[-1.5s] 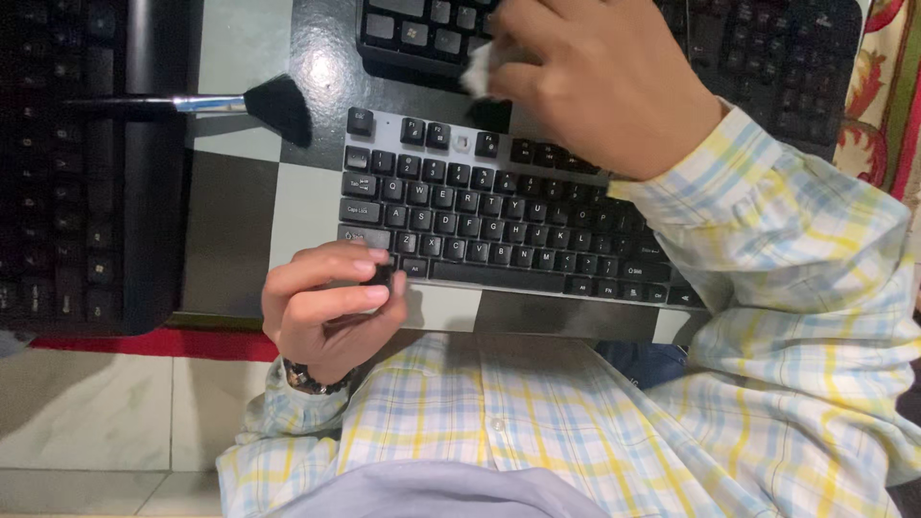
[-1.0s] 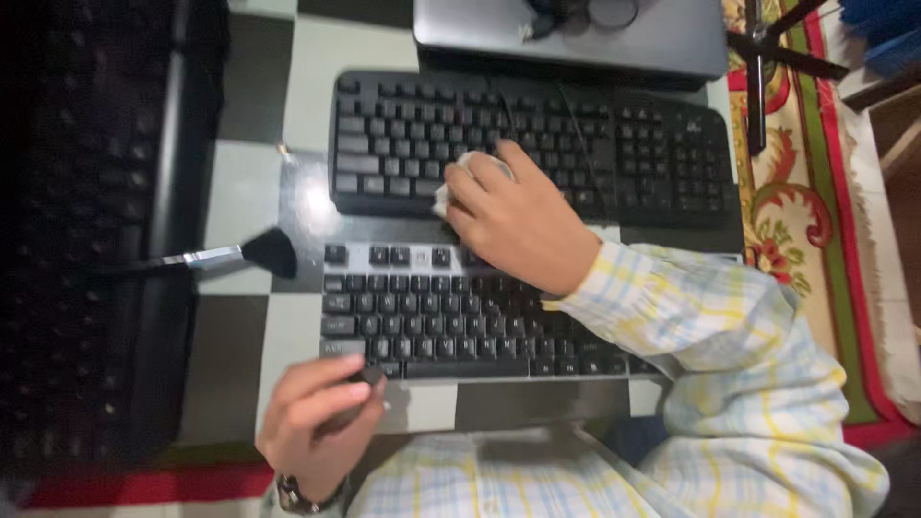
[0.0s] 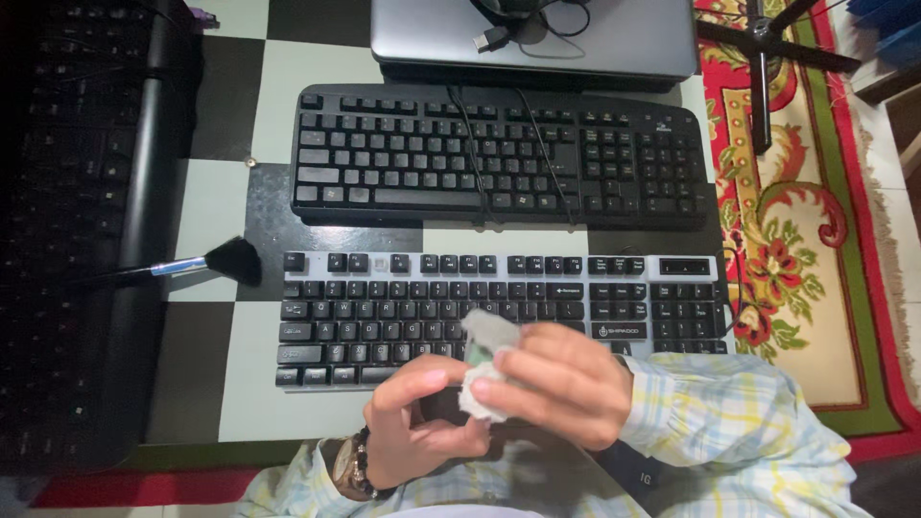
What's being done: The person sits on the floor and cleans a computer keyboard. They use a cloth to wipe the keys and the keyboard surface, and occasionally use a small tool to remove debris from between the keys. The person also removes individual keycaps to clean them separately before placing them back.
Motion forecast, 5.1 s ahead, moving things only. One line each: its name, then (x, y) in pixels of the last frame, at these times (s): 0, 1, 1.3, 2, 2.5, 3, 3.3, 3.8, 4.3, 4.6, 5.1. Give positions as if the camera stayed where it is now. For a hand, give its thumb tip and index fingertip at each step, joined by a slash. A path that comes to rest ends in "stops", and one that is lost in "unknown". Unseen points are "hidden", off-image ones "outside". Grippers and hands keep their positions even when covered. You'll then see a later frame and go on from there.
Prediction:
pale green cleaning cloth: (485, 363) (503, 354) (494, 371) (496, 393) (493, 389) (543, 276) (375, 222) (368, 237) (278, 237) (422, 172) (393, 231)
black keycap: (452, 399) (463, 398) (463, 392) hidden hidden (459, 410) (447, 422) (428, 443) (410, 445) (410, 449) (410, 427)
left hand: (493, 424)/(435, 371) (472, 410)/(462, 369) (484, 405)/(464, 355) (483, 425)/(465, 395) (490, 442)/(470, 413) (469, 428)/(455, 417) (450, 416)/(452, 413) (436, 446)/(415, 445) (427, 452)/(397, 442) (428, 450)/(399, 434) (427, 435)/(399, 417)
right hand: (505, 393)/(487, 382) (509, 388)/(505, 376) (508, 403)/(502, 392) (524, 467)/(496, 422) (524, 429)/(511, 421) (613, 198)/(587, 202) (406, 223)/(388, 231) (398, 240)/(379, 237) (330, 170)/(291, 193) (481, 109)/(464, 93) (392, 293)/(370, 262)

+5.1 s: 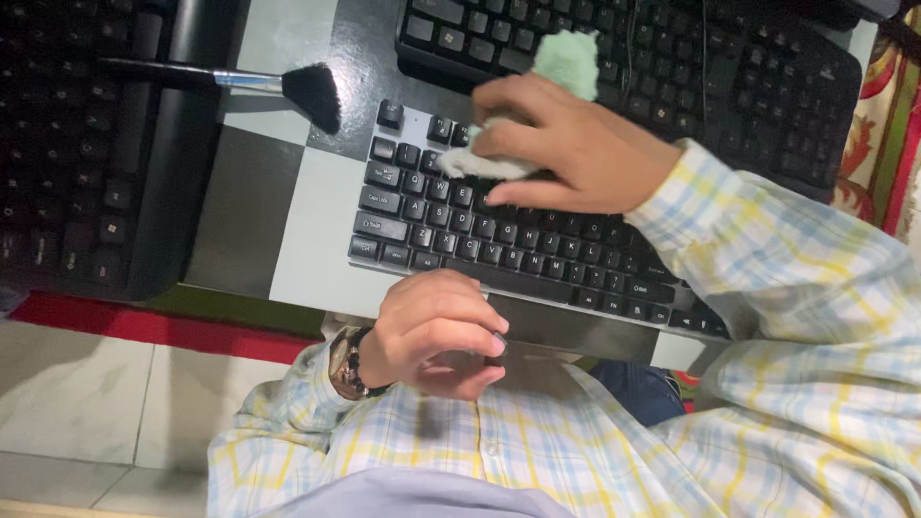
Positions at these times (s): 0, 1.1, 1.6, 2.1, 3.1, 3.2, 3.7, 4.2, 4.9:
pale green cleaning cloth: (525, 115) (516, 71) (626, 149) (617, 290) (551, 44) (529, 48) (550, 63) (562, 184) (476, 240)
black keycap: (495, 350) (500, 353) (507, 292) (571, 328) hidden hidden (492, 288) (496, 232) (440, 257)
left hand: (506, 362)/(491, 338) (509, 365)/(497, 340) (506, 303)/(494, 283) (580, 341)/(573, 293) (524, 332)/(534, 329) (524, 332)/(534, 329) (500, 303)/(490, 270) (494, 250)/(489, 184) (439, 275)/(439, 232)
right hand: (494, 192)/(482, 145) (534, 124)/(529, 106) (658, 175)/(656, 174) (620, 339)/(609, 337) (515, 134)/(502, 116) (524, 125)/(526, 108) (532, 128)/(525, 110) (585, 226)/(575, 213) (477, 247)/(452, 253)

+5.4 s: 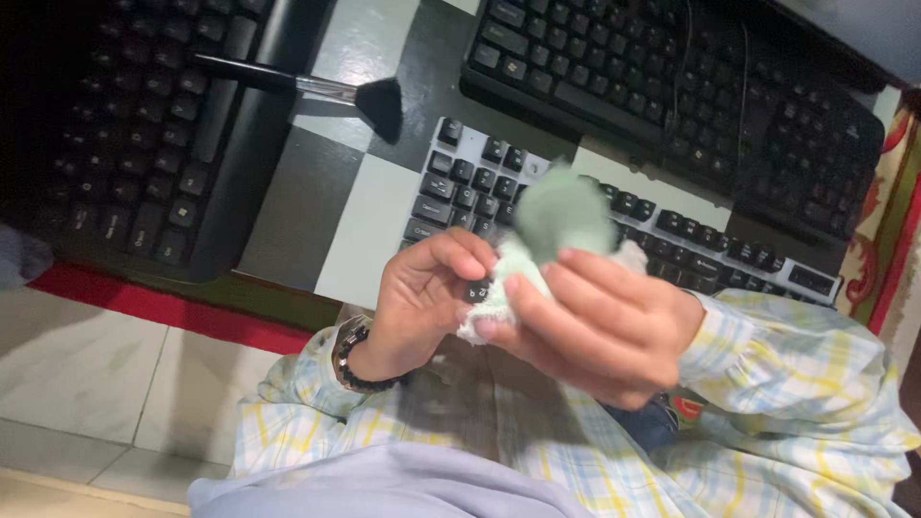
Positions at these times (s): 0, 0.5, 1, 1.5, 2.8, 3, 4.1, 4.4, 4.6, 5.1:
pale green cleaning cloth: (540, 245) (576, 122) (564, 139) (566, 260) (579, 253) (622, 264) (729, 228) (591, 161) (586, 160) (300, 140)
black brush with silver ferrule: (305, 85) (305, 85) (305, 85) (305, 85) (305, 85) (305, 85) (305, 85) (305, 85) (305, 85) (422, 106)
black keycap: (478, 288) (472, 271) (487, 265) (518, 283) hidden hidden (526, 292) hidden hidden hidden
left hand: (474, 307)/(472, 269) (485, 292)/(454, 263) (489, 290)/(466, 247) (514, 305)/(513, 268) (537, 283)/(546, 248) (557, 303)/(564, 269) (514, 300)/(528, 268) (533, 319)/(536, 301) (538, 333)/(540, 315) (517, 358)/(518, 342)
right hand: (555, 312)/(519, 312) (592, 150)/(579, 132) (588, 172)/(573, 150) (595, 294)/(567, 283) (619, 273)/(607, 254) (639, 315)/(626, 298) (779, 228)/(765, 200) (602, 156)/(586, 134) (578, 148)/(569, 136) (340, 72)/(300, 16)

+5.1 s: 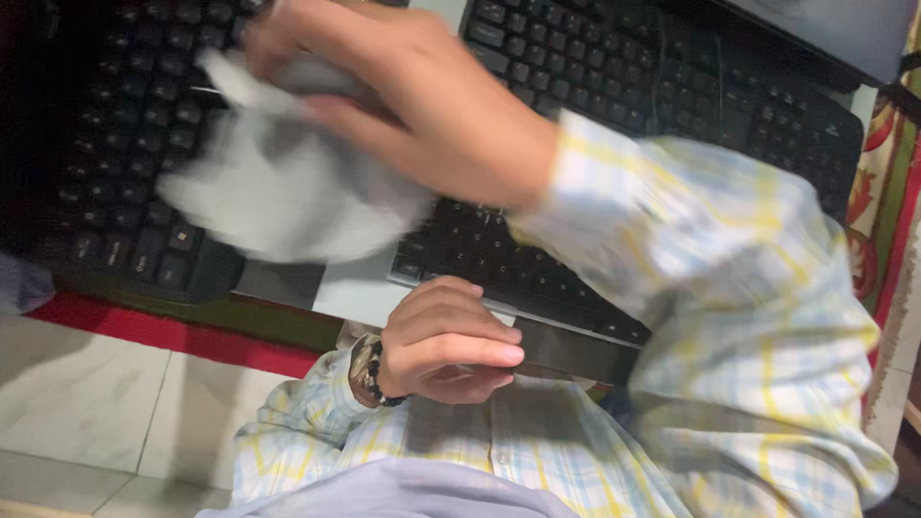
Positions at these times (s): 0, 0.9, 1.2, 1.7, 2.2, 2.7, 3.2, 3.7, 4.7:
pale green cleaning cloth: (295, 173) (226, 176) stops
black brush with silver ferrule: (412, 121) (562, 151) (547, 170) (589, 334) (655, 365) (655, 390) (650, 412) (657, 401) (561, 172)
black keycap: hidden (503, 342) (507, 334) (538, 327) (569, 321) (569, 332) (574, 347) (579, 364) hidden
left hand: (513, 367)/(512, 350) (509, 354)/(501, 327) (509, 345)/(499, 317) (538, 325)/(543, 305) (566, 332)/(581, 324) (560, 349)/(578, 337) (572, 358)/(587, 342) (577, 379)/(590, 359) (585, 364)/(603, 359)
right hand: (330, 109)/(291, 64) (557, 175)/(548, 156) (564, 150)/(549, 149) (616, 342)/(612, 325) (655, 317)/(668, 299) (675, 383)/(664, 377) (655, 384)/(660, 390) (667, 356)/(670, 357) (560, 170)/(560, 157)

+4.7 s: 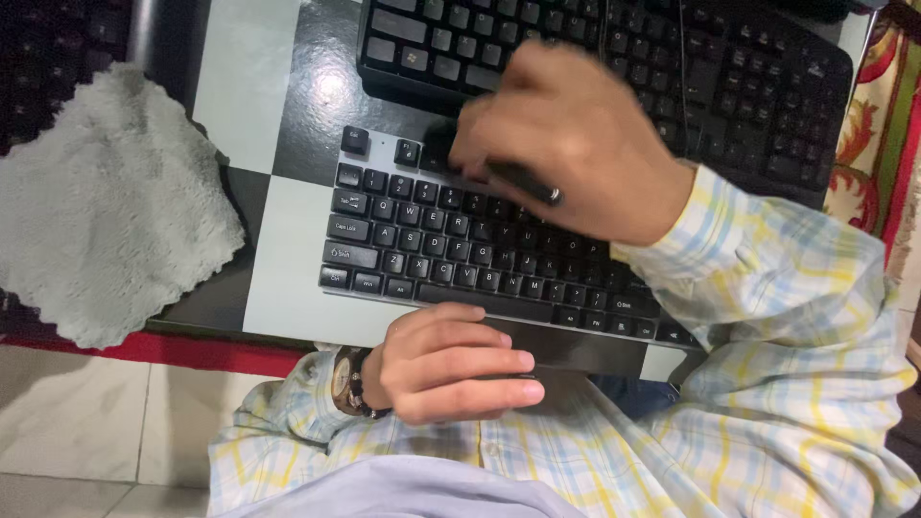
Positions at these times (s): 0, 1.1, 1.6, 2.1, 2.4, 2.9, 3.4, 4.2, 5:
black brush with silver ferrule: (497, 170) (576, 306) (551, 343) (579, 363) (600, 366) (580, 365) (526, 196) (502, 154) (590, 381)
black keycap: hidden (468, 259) (472, 259) (476, 258) (474, 253) (471, 253) (359, 306) (446, 311) (362, 258)
left hand: (524, 383)/(537, 381) (451, 274)/(463, 233) (461, 273)/(468, 237) (468, 275)/(476, 230) (462, 269)/(472, 222) (464, 270)/(452, 226) (384, 337)/(316, 281) (463, 312)/(421, 313) (382, 271)/(339, 245)
right hand: (489, 171)/(481, 160) (546, 276)/(539, 261) (527, 313)/(524, 304) (546, 303)/(551, 299) (552, 306)/(550, 287) (533, 323)/(539, 305) (492, 194)/(476, 167) (496, 149)/(484, 135) (571, 356)/(573, 351)

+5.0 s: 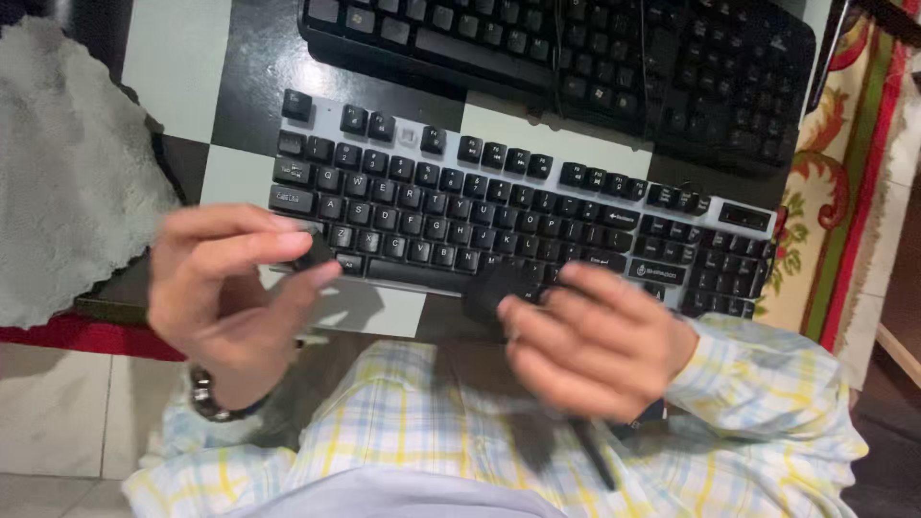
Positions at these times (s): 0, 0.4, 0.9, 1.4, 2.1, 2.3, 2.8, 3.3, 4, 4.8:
black brush with silver ferrule: (547, 367) (532, 413) (543, 410) (538, 414) (533, 416) (531, 420) (530, 409) (548, 379) (547, 366) (535, 363)
black keycap: (312, 253) (396, 177) (436, 136) (427, 139) hidden hidden hidden hidden hidden hidden
left hand: (336, 267)/(285, 240) (388, 200)/(385, 145) (425, 138)/(448, 115) (411, 143)/(461, 87) (403, 160)/(439, 115) (414, 152)/(443, 110) (456, 156)/(469, 113) (430, 168)/(426, 128) (433, 165)/(443, 115) (455, 159)/(443, 129)
right hand: (528, 344)/(530, 338) (505, 394)/(506, 385) (517, 393)/(522, 383) (513, 399)/(515, 384) (510, 406)/(512, 392) (508, 406)/(510, 392) (516, 404)/(512, 392) (516, 375)/(518, 368) (518, 370)/(520, 357) (509, 366)/(510, 353)

